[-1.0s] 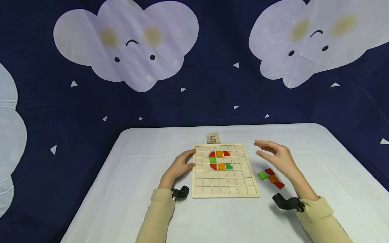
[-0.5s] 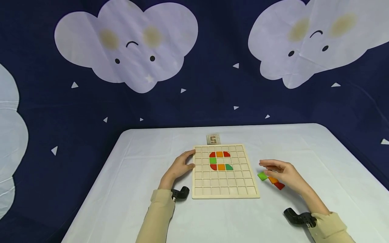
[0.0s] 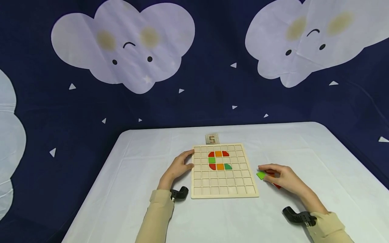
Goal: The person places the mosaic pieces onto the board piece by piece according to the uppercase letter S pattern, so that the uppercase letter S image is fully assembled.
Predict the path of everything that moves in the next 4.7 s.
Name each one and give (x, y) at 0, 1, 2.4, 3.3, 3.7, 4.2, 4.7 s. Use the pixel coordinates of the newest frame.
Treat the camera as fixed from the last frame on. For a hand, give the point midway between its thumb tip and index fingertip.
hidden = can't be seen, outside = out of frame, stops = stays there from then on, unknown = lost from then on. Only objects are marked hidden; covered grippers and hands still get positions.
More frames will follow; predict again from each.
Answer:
green square mosaic tile: (261, 175) (258, 160) (229, 171) stops
right hand: (262, 173) (259, 159) (229, 170) (229, 172) (232, 166) (264, 154) (269, 166)

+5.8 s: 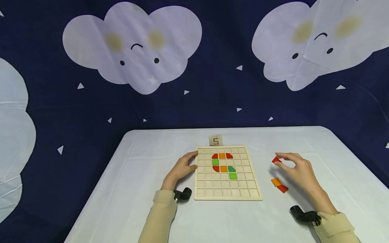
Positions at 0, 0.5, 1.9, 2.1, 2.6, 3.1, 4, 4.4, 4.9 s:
red quarter-circle mosaic tile: (276, 160) (247, 164) (233, 182) stops
orange square mosaic tile: (276, 182) (276, 182) (276, 182) (276, 182) (276, 182) (276, 182) (273, 178) stops
right hand: (276, 160) (247, 164) (232, 184) (232, 183) (241, 170) (280, 167) (272, 178) stops

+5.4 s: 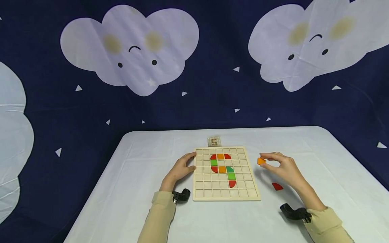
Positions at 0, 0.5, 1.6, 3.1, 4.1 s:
orange square mosaic tile: (261, 161) (238, 165) (224, 183) stops
right hand: (262, 160) (238, 164) (222, 184) (286, 153) (275, 184)

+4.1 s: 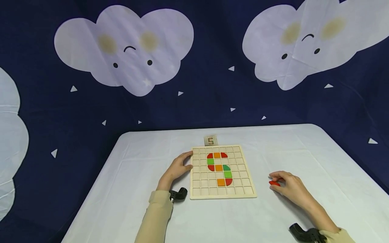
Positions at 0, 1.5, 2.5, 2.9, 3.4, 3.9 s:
red quarter-circle mosaic tile: (274, 183) (270, 182) (226, 164) (214, 170) (211, 179) hidden
right hand: (271, 181) (268, 181) (228, 163) (215, 170) (211, 179) unknown

